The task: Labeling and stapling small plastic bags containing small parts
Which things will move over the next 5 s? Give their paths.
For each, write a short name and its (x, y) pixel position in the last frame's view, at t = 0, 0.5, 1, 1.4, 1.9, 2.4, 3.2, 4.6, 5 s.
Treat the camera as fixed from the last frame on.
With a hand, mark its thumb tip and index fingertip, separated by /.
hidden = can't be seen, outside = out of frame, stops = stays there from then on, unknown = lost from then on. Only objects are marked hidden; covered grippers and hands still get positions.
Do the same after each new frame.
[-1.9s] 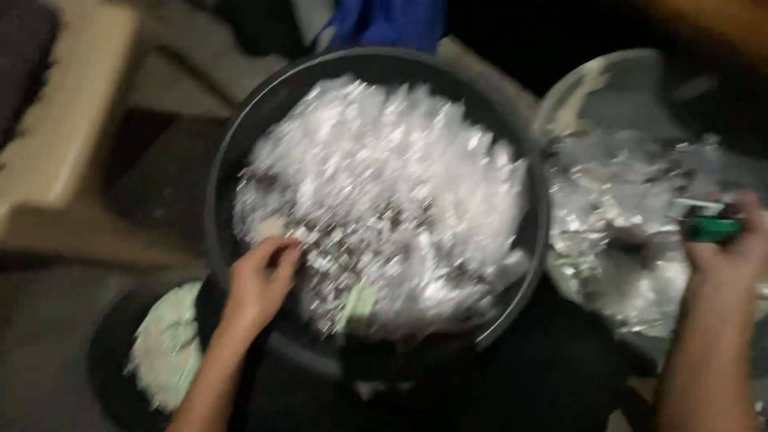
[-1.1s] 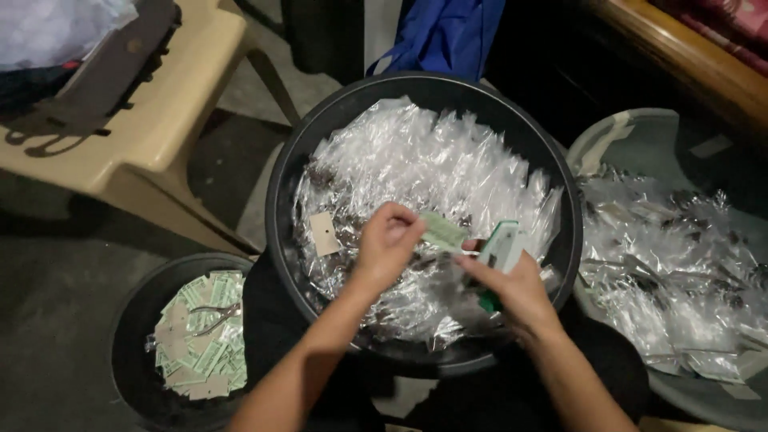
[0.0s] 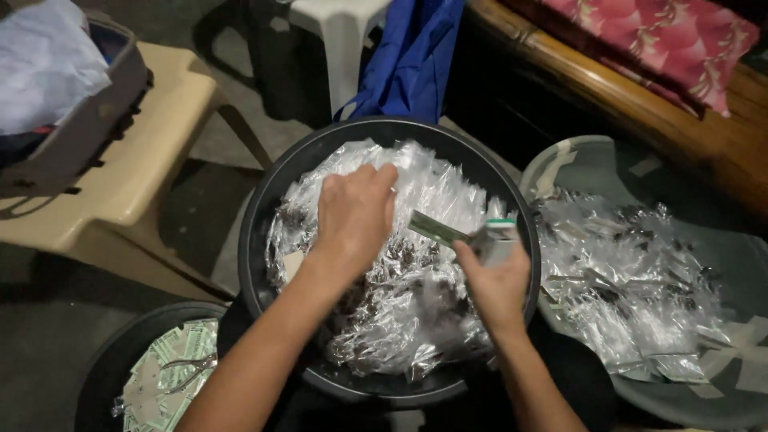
green and white stapler: (496, 241) (512, 249) (516, 249) (479, 226) (493, 245) (509, 243) (519, 239) (509, 244) (522, 248)
green and tan label card: (439, 230) (427, 255) (435, 255) (436, 269) (439, 242) (459, 236) (440, 248) (431, 245) (472, 238)
bunch of small clear bags of parts: (442, 294) (434, 305) (436, 301) (445, 312) (441, 292) (452, 284) (431, 297) (432, 290) (454, 279)
left hand: (391, 199)/(394, 192) (442, 259)/(438, 227) (440, 265)/(442, 241) (450, 282)/(446, 262) (437, 250)/(427, 228) (341, 194)/(336, 199) (447, 248)/(454, 229) (420, 257)/(418, 242) (362, 194)/(350, 196)
right hand: (450, 247)/(472, 239) (457, 261)/(480, 246) (474, 239)/(491, 233) (467, 206)/(471, 227) (453, 256)/(472, 245) (469, 251)/(484, 244) (470, 243)/(488, 231) (477, 250)/(488, 238) (491, 248)/(508, 240)

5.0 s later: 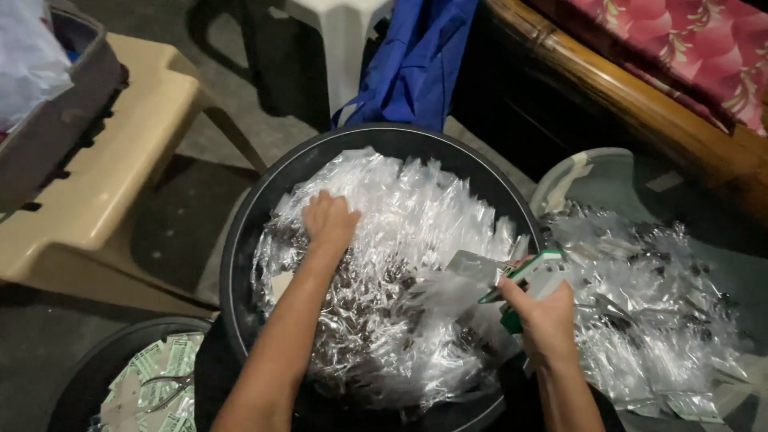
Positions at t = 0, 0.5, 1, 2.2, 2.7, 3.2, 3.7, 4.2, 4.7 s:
green and white stapler: (533, 281) (496, 277) (527, 291) (494, 246) (480, 249) (500, 293) (477, 296) (482, 302) (473, 321)
green and tan label card: (478, 268) (435, 267) (426, 269) (431, 293) (433, 292) (444, 275) (429, 284) (442, 304) (448, 325)
bunch of small clear bags of parts: (456, 310) (428, 324) (424, 349) (425, 356) (427, 353) (439, 336) (421, 346) (411, 325) (436, 379)
left hand: (359, 207)/(347, 209) (380, 213)/(377, 203) (435, 306)/(426, 251) (439, 309)/(431, 286) (436, 305)/(430, 293) (440, 318)/(404, 265) (400, 308)/(401, 292) (404, 289)/(397, 213) (445, 362)/(463, 267)
right hand: (498, 279)/(517, 269) (449, 283)/(471, 268) (462, 279)/(490, 274) (466, 221)/(471, 248) (459, 224)/(463, 248) (454, 300)/(476, 286) (456, 305)/(466, 296) (446, 318)/(465, 309) (472, 347)/(475, 306)

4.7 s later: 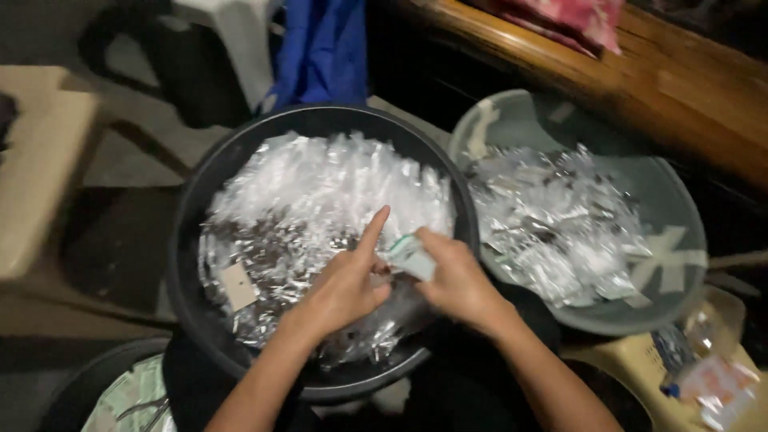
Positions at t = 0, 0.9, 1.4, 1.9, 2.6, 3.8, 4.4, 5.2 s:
green and white stapler: (409, 257) outside (691, 217) (610, 283) (464, 289) (414, 268) (412, 256) (448, 228)
green and tan label card: (386, 264) (731, 156) hidden hidden hidden hidden hidden hidden
green and tan label card: (238, 286) (238, 286) (238, 286) (300, 289) (405, 295) (373, 264) (362, 259) (352, 264)
bunch of small clear bags of parts: (386, 312) (637, 182) hidden hidden hidden hidden hidden hidden
left hand: (389, 294)/(386, 209) (364, 328)/(375, 308) (216, 314)/(213, 302) (239, 303)/(232, 271) (390, 314)/(389, 271) (341, 263)/(339, 260) (357, 297)/(342, 284) (362, 273)/(355, 253)
right hand: (414, 279)/(408, 242) (739, 162)/(750, 160) (618, 288)/(628, 271) (601, 324)/(606, 253) (427, 298)/(438, 281) (393, 268)/(402, 260) (383, 256)/(395, 246) (449, 214)/(443, 205)

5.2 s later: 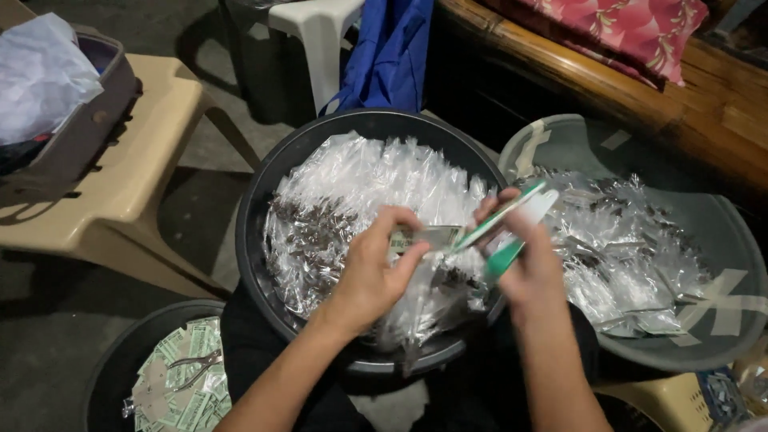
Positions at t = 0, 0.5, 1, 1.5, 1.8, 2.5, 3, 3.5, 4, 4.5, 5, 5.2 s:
green and white stapler: (510, 223) (486, 211) (509, 196) (537, 205) (574, 238) (518, 202) (522, 217) (485, 182) (520, 208) (624, 240) (546, 252) (499, 242)
green and tan label card: (426, 239) (443, 252) (460, 220) (476, 199) (519, 221) (455, 202) (454, 219) (443, 228) (451, 208) (562, 244) (474, 239) (447, 230)
bunch of small clear bags of parts: (426, 294) (444, 298) (455, 266) (471, 242) (491, 244) (442, 255) (445, 270) (451, 279) (460, 253) (512, 243) (463, 282) (436, 278)
left hand: (429, 251)/(427, 231) (452, 264)/(449, 252) (461, 235)/(459, 224) (464, 219)/(450, 196) (401, 250)/(393, 255) (450, 232)/(427, 193) (443, 239)/(451, 215) (447, 236)/(449, 225) (435, 223)/(431, 207) (424, 315)/(420, 311) (439, 213)/(416, 193) (447, 207)/(423, 206)
right hand: (513, 210)/(507, 202) (474, 193)/(470, 217) (482, 175)/(488, 194) (487, 203)/(515, 199) (528, 228)/(551, 227) (472, 212)/(491, 197) (471, 223)/(491, 209) (478, 159)/(476, 190) (479, 209)/(495, 197) (581, 230)/(606, 227) (501, 251)/(521, 241) (461, 240)/(478, 231)

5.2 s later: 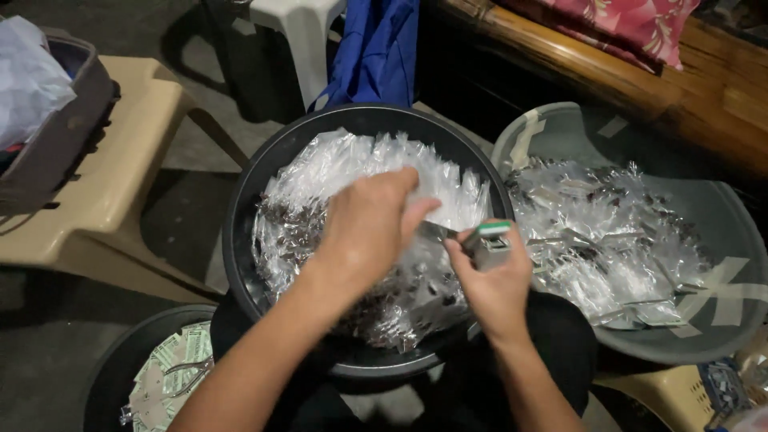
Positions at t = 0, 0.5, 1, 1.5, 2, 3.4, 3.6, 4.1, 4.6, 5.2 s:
green and white stapler: (490, 242) (510, 225) (510, 222) (473, 185) (474, 195) (498, 193) (480, 230) (478, 244) (462, 242) (478, 247)
green and tan label card: (437, 232) (445, 225) (427, 225) (423, 233) (422, 232) (406, 241) (409, 230) (422, 232) (419, 237) (435, 259)
bunch of small clear bags of parts: (426, 282) (432, 276) (430, 280) (433, 284) (428, 283) (428, 280) (418, 279) (428, 277) (420, 286) (427, 314)
left hand: (435, 209)/(410, 209) (445, 230)/(456, 209) (434, 232)/(430, 218) (441, 242)/(435, 220) (428, 245)/(423, 236) (411, 260)/(394, 243) (407, 248)/(386, 229) (448, 293)/(397, 222) (410, 260)/(405, 239) (423, 274)/(435, 227)
right hand: (452, 242)/(468, 232) (456, 226)/(482, 213) (465, 207)/(489, 205) (455, 158)/(462, 193) (467, 161)/(468, 194) (487, 158)/(483, 180) (446, 234)/(464, 228) (434, 253)/(451, 243) (440, 253)/(452, 238) (449, 267)/(461, 241)

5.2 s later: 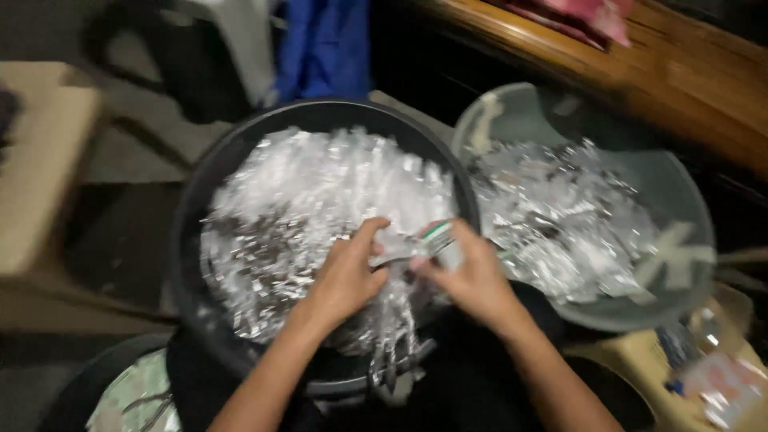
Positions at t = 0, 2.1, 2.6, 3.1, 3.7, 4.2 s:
green and white stapler: (439, 244) hidden hidden hidden (473, 224) (475, 232)
handful of green and tan label cards: hidden hidden outside outside (351, 278) (352, 279)
left hand: (387, 276)/(395, 226) outside (156, 428)/outside outside (339, 283)/(330, 265) (332, 300)/(327, 267)

